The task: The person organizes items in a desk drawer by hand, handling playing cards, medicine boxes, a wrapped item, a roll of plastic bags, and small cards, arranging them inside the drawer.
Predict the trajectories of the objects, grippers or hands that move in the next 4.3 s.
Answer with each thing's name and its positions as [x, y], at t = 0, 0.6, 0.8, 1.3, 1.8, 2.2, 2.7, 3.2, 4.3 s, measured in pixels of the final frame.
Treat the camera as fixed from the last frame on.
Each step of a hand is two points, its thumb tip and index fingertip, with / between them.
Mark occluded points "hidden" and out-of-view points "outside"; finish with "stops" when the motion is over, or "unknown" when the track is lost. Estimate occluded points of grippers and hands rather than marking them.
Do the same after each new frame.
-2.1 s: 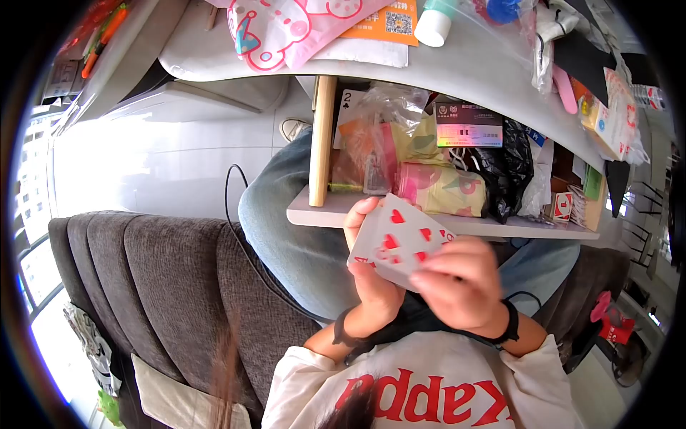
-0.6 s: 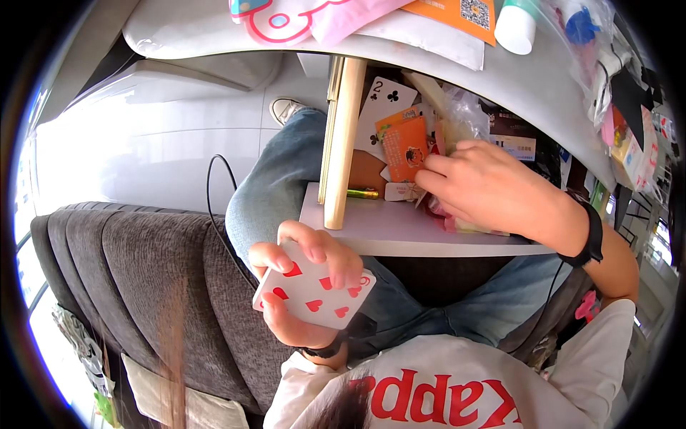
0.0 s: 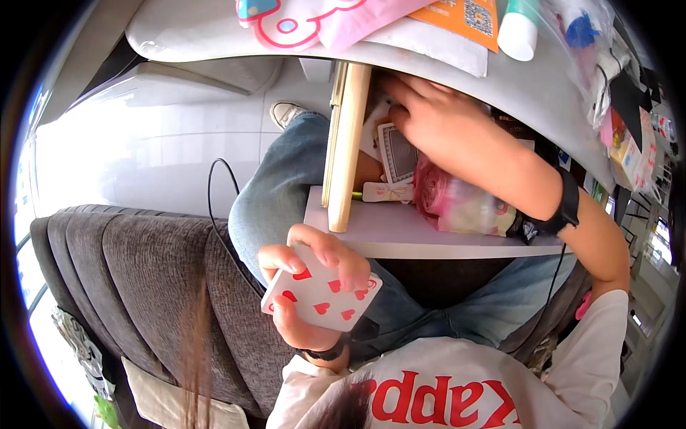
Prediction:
deck of playing cards: [322, 292] [324, 289] [324, 288] [355, 292] [407, 304] [405, 291] [381, 295] [353, 287] [445, 353]
two of clubs card: [375, 123] [420, 176] [415, 173] [448, 295] [417, 309] hidden hidden hidden hidden
jack of diamonds card: [397, 152] [397, 152] [401, 130] [482, 217] [429, 253] [398, 263] [354, 275] [352, 281] hidden
orange QR code cards: [404, 158] [404, 158] [404, 158] [404, 158] [404, 158] [404, 158] [404, 158] [391, 158] [463, 324]
left hand: [270, 303]/[298, 268] [278, 301]/[302, 265] [279, 303]/[300, 266] [284, 322]/[316, 242] [421, 298]/[378, 213] [412, 283]/[354, 215] [376, 300]/[312, 226] [334, 285]/[320, 245] [487, 355]/[439, 267]
right hand: [414, 128]/[407, 116] [458, 169]/[448, 159] [447, 154]/[437, 147] [489, 257]/[477, 220] [450, 282]/[454, 250] [451, 287]/[470, 274] [433, 329]/[424, 308] [410, 160]/[389, 127] [458, 358]/[480, 347]

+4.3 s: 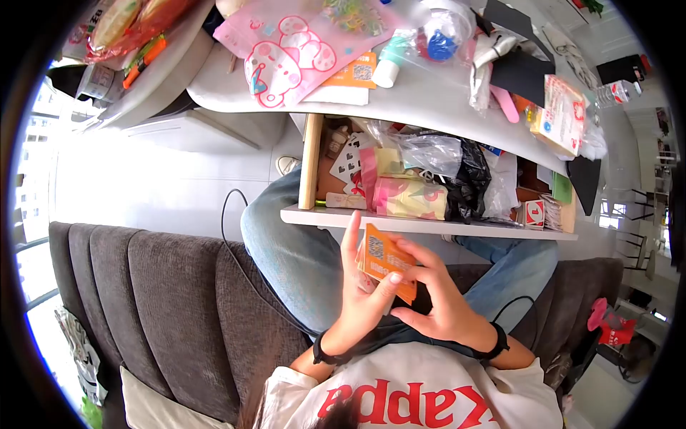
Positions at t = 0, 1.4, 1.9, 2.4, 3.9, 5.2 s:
deck of playing cards: [370, 277] [256, 139] [253, 130] [268, 150] [232, 148] [230, 148]
jack of diamonds card: hidden [260, 141] [257, 133] [273, 157] [231, 155] [231, 154]
orange QR code cards: [387, 261] [350, 85] [334, 59] [340, 62] stops
pink and yellow roll of plastic bags: [407, 195] [407, 195] [407, 195] [407, 195] [380, 195] [440, 33]
left hand: [401, 272]/[357, 213] [252, 97]/[273, 79] [239, 88]/[264, 65] [269, 110]/[290, 96] [205, 127]/[225, 104] [207, 125]/[225, 107]
right hand: [398, 303]/[403, 277] [371, 99]/[354, 68] [345, 73]/[353, 47] [370, 86]/[368, 63] [405, 222]/[367, 177] [453, 44]/[498, 21]

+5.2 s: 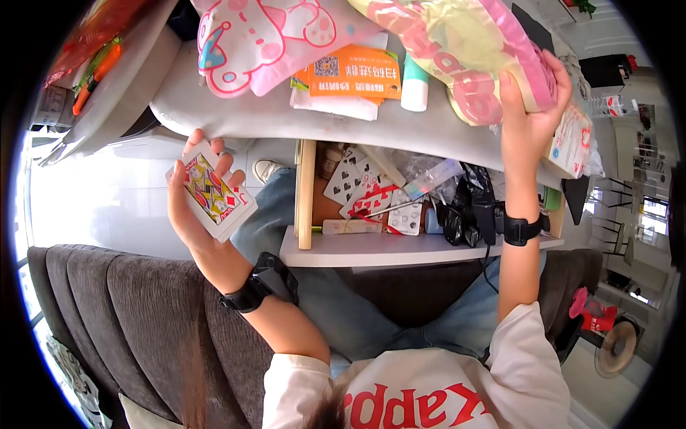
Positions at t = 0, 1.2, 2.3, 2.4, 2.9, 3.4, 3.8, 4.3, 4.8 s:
deck of playing cards: [212, 190] [256, 194] [246, 194] [245, 193] [241, 194] [237, 195] [238, 198] [458, 324] [472, 353]
jack of diamonds card: [212, 190] [256, 194] [246, 194] [245, 193] [241, 194] [237, 195] [238, 198] [458, 326] [472, 353]
pink and yellow roll of plastic bags: [477, 54] [482, 72] stops
bunch of playing cards with nine of hearts: [362, 187] [362, 187] [353, 201] [354, 203] [364, 192] [360, 195] [440, 199] [514, 332] [555, 348]
left hand: [180, 163]/[200, 134] [221, 155]/[251, 136] [213, 155]/[247, 131] [211, 155]/[246, 132] [212, 156]/[245, 128] [207, 158]/[242, 128] [204, 158]/[240, 128] [494, 298]/[492, 281] [497, 318]/[499, 333]
right hand: [495, 73]/[545, 54] [407, 218]/[396, 213] [370, 181]/[350, 171] [372, 185]/[355, 176] [390, 196]/[383, 190] [383, 193]/[372, 185] [450, 204]/[457, 190] [503, 317]/[512, 302] [530, 338]/[544, 301]

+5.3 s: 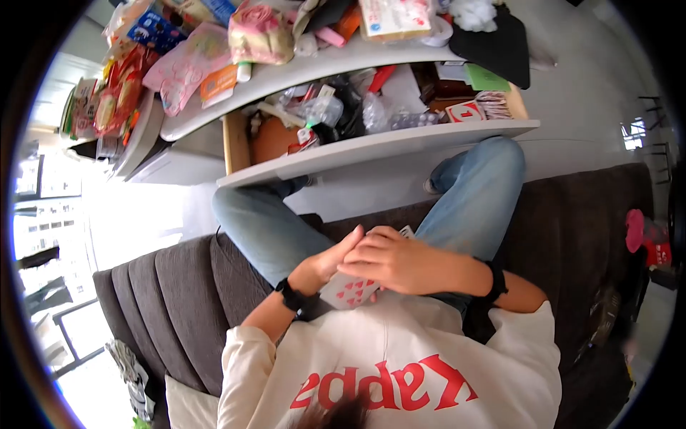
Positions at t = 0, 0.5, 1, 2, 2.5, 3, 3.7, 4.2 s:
deck of playing cards: [352, 287] [375, 285] [363, 307] [345, 275] [329, 240] [327, 228] [319, 227] [316, 227]
bunch of playing cards with nine of hearts: [354, 287] [376, 284] hidden hidden hidden hidden hidden hidden
long cream box: [282, 114] [282, 114] [282, 114] [282, 114] [270, 110] [282, 110] [300, 110] [293, 112]
left hand: [357, 220]/[388, 249] [379, 318]/[394, 290] [370, 329]/[376, 315] [358, 289]/[364, 270] [328, 253]/[338, 232] [318, 241]/[337, 226] [308, 239]/[328, 225] [303, 242]/[325, 226]
right hand: [374, 281]/[342, 272] [379, 298]/[365, 247] [370, 312]/[340, 286] [341, 277]/[325, 256] [280, 130]/[266, 129] [293, 115]/[285, 115] [301, 109]/[278, 117] [291, 116]/[278, 116]

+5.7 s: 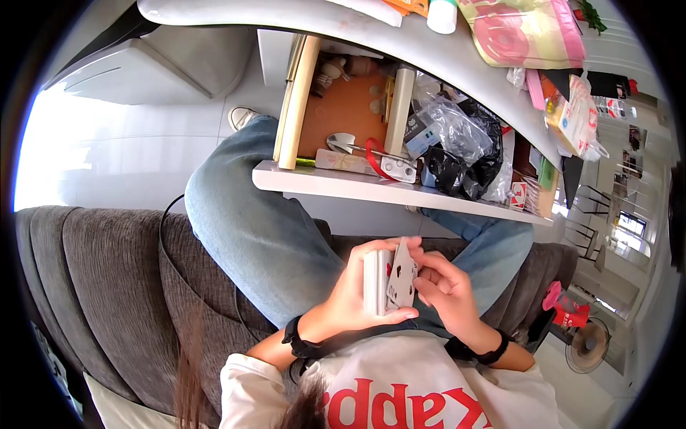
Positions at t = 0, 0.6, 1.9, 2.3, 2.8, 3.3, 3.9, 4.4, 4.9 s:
deck of playing cards: [378, 282] [401, 290] [413, 267] [524, 268] [536, 206] [547, 199] [554, 201] [534, 188] [521, 184]
two of spades card: [402, 277] hidden [428, 271] [542, 270] hidden hidden hidden hidden hidden
crumpled clear plastic wrap: [501, 177] [501, 177] [484, 171] [504, 160] stops
left hand: [415, 319]/[395, 245] [415, 317]/[418, 285] [433, 290]/[424, 248] [539, 300]/[542, 246] [553, 220]/[543, 191] [545, 178]/[532, 174] [507, 197]/[514, 181] [510, 195]/[506, 188] [511, 207]/[501, 197]
right hand: [415, 283]/[412, 250] [431, 250]/[408, 239] [487, 197]/[487, 177] [508, 198]/[508, 181] [553, 219]/[570, 200] [558, 208]/[565, 201] [560, 214]/[567, 209] [544, 198]/[551, 193] [535, 193]/[537, 183]

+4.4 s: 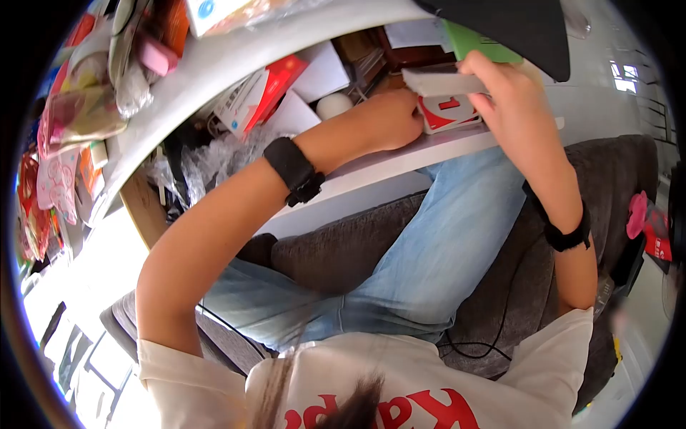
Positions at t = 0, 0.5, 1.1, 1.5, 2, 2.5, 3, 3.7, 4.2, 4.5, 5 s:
deck of playing cards: [444, 83] [434, 84] [427, 83] [426, 79] [428, 80] [432, 72] stops
left hand: [417, 116]/[418, 104] [412, 141]/[408, 128] [397, 97]/[398, 89] [404, 94]/[409, 88] [402, 95]/[410, 91] [404, 95]/[408, 90] [412, 103]/[400, 95] [425, 115]/[445, 85] [426, 122]/[420, 109] [425, 122]/[410, 107] [84, 198]/[70, 175]
right hand: [473, 90]/[473, 72] [463, 86]/[446, 69] [463, 85]/[447, 69] [462, 81]/[457, 67] [461, 89]/[460, 81] [512, 100]/[499, 82] [477, 111]/[475, 90] [473, 122]/[479, 126] [454, 112]/[458, 108] [458, 138]/[456, 124] [351, 178]/[349, 160]

